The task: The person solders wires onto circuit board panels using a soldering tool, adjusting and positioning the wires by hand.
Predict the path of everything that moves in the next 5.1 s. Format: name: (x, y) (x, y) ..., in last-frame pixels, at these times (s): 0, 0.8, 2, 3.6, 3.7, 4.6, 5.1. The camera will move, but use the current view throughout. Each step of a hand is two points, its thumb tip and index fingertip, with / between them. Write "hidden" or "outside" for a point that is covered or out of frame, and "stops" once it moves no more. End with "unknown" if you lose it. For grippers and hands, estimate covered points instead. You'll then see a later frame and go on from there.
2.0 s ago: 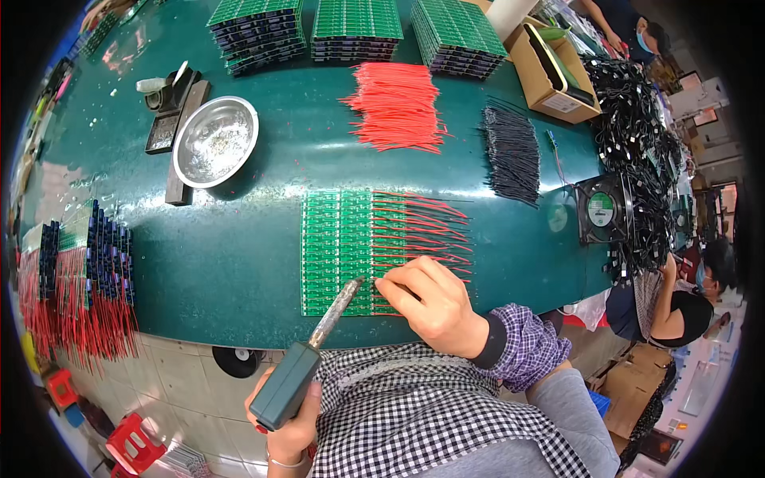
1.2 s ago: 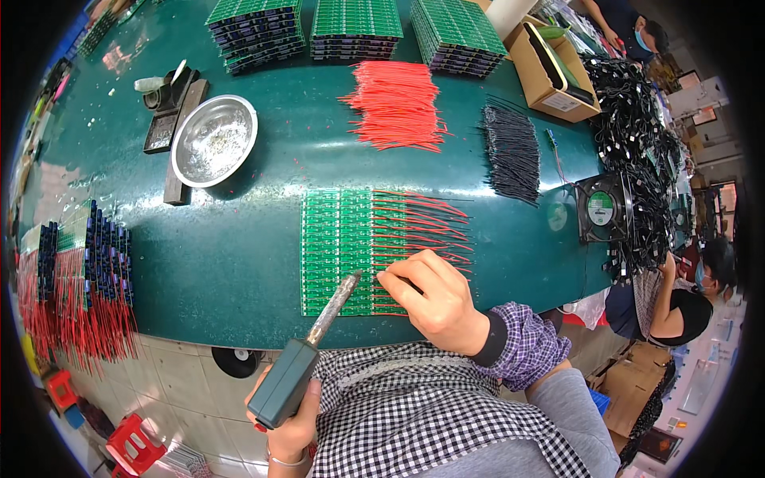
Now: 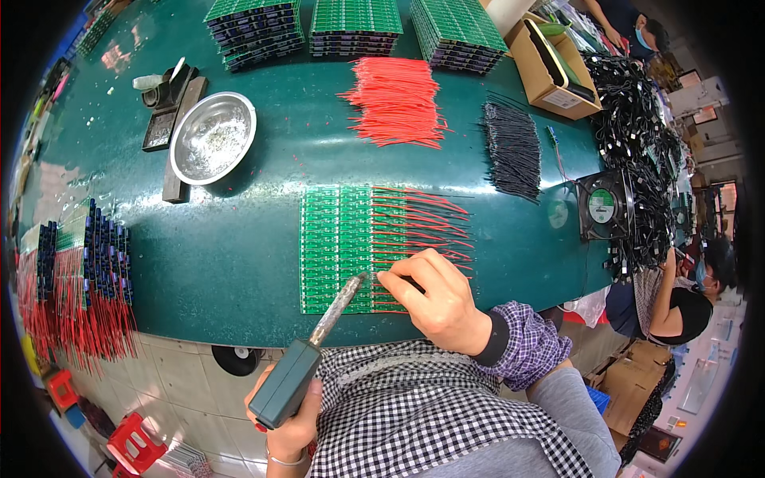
left hand: (316, 384)/(298, 366) (317, 380)/(301, 364) (313, 392)/(299, 380) stops

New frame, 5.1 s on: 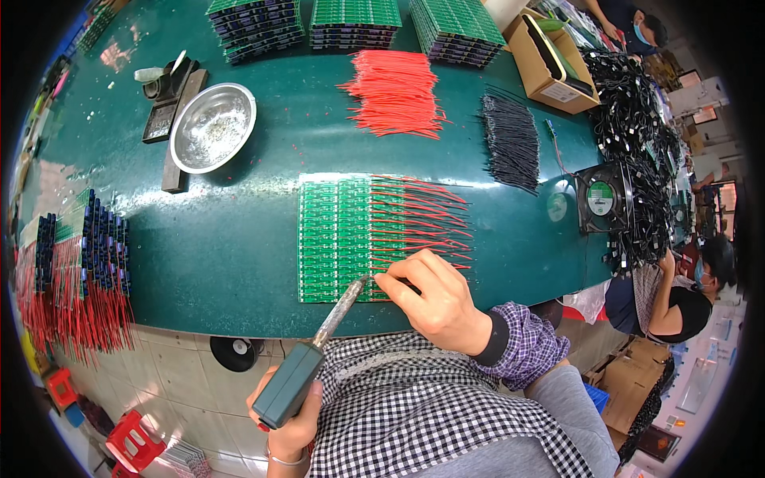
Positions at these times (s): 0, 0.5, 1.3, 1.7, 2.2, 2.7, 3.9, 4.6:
dark green soldering gun: (300, 366) (293, 369) (297, 365) (272, 358) (136, 265) (281, 375) (295, 373) (289, 383)
left hand: (314, 386)/(301, 375) (311, 386)/(298, 375) (312, 385)/(301, 373) (298, 378)/(272, 359) (178, 292)/(153, 276) (304, 398)/(274, 374) (315, 394)/(296, 377) (313, 401)/(290, 383)

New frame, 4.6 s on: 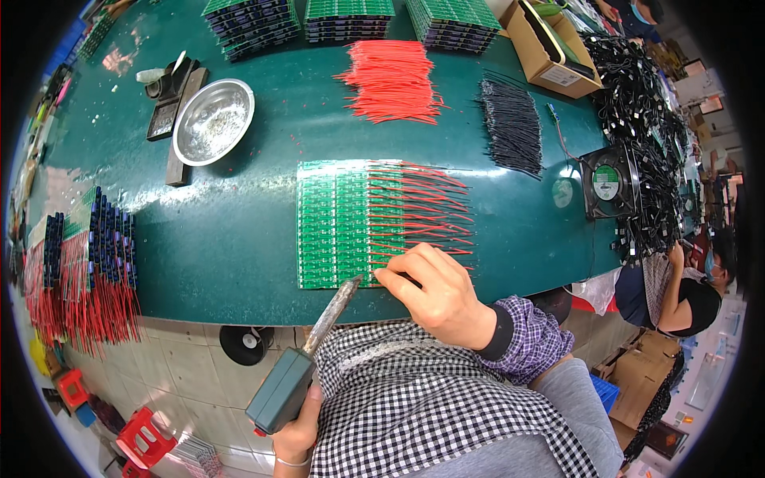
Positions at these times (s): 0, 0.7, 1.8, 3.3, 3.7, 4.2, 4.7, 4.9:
dark green soldering gun: (292, 372) (298, 373) (294, 373) (261, 337) (291, 341) (286, 345) stops
left hand: (315, 390)/(293, 372) (317, 393)/(298, 375) (317, 388)/(299, 375) (285, 364)/(255, 334) (307, 366)/(293, 349) (305, 369)/(286, 348) stops

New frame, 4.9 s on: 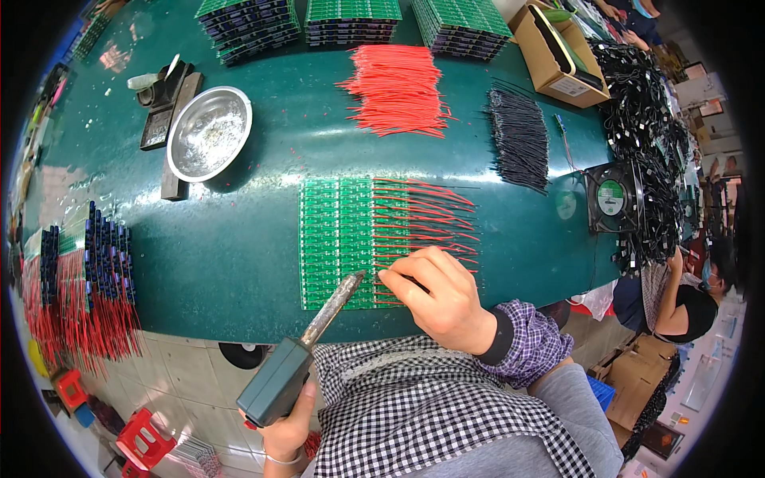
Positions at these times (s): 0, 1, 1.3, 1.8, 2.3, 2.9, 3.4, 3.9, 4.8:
dark green soldering gun: (286, 362) (296, 363) (277, 367) (126, 362) (245, 346) (289, 362) (289, 362) (290, 362) (277, 369)
left hand: (311, 388)/(285, 364) (312, 385)/(299, 370) (297, 384)/(281, 370) (171, 324)/(145, 317) (270, 370)/(237, 342) (309, 384)/(289, 371) (307, 388)/(287, 367) (308, 385)/(290, 373) (304, 394)/(273, 367)

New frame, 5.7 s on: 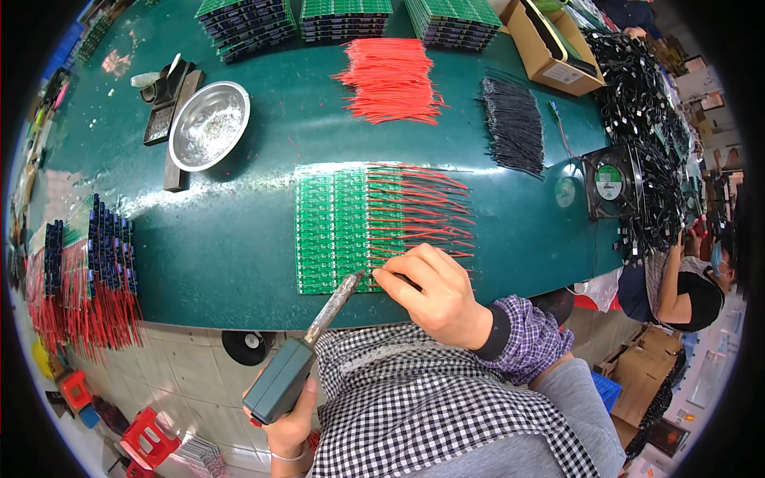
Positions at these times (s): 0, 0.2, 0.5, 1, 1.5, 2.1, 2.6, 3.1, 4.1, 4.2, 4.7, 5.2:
dark green soldering gun: (290, 362) (293, 360) (292, 362) (282, 368) (291, 370) (295, 367) (285, 376) (288, 379) (293, 378) (292, 378) (260, 367) (127, 238)
left hand: (310, 380)/(290, 366) (311, 381)/(292, 365) (308, 382)/(291, 364) (307, 389)/(280, 367) (310, 386)/(290, 372) (313, 386)/(296, 372) (308, 393)/(285, 375) (313, 395)/(289, 379) (314, 395)/(294, 377) (313, 396)/(293, 378) (291, 381)/(261, 360) (166, 253)/(152, 244)

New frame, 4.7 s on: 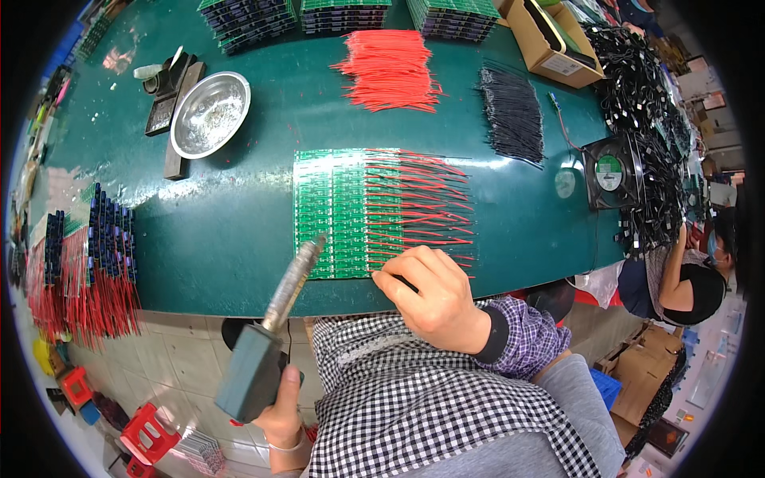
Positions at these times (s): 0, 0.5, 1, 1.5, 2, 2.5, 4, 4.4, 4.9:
dark green soldering gun: (256, 354) (126, 222) (226, 218) (299, 221) (277, 225) (237, 231) (235, 246) (231, 249) (230, 251)
left hand: (287, 369)/(257, 347) (164, 237)/(150, 228) (256, 251)/(243, 215) (343, 255)/(325, 230) (322, 260)/(294, 231) (293, 263)/(266, 232) (287, 269)/(257, 241) (282, 271)/(254, 245) (279, 269)/(250, 243)
right hand: (393, 288)/(383, 276) (464, 260)/(461, 240) (481, 212)/(483, 191) (538, 161)/(542, 145) (514, 119)/(510, 112) (415, 100)/(413, 95) (392, 100)/(390, 97) (395, 71)/(391, 67) (388, 56)/(385, 55)

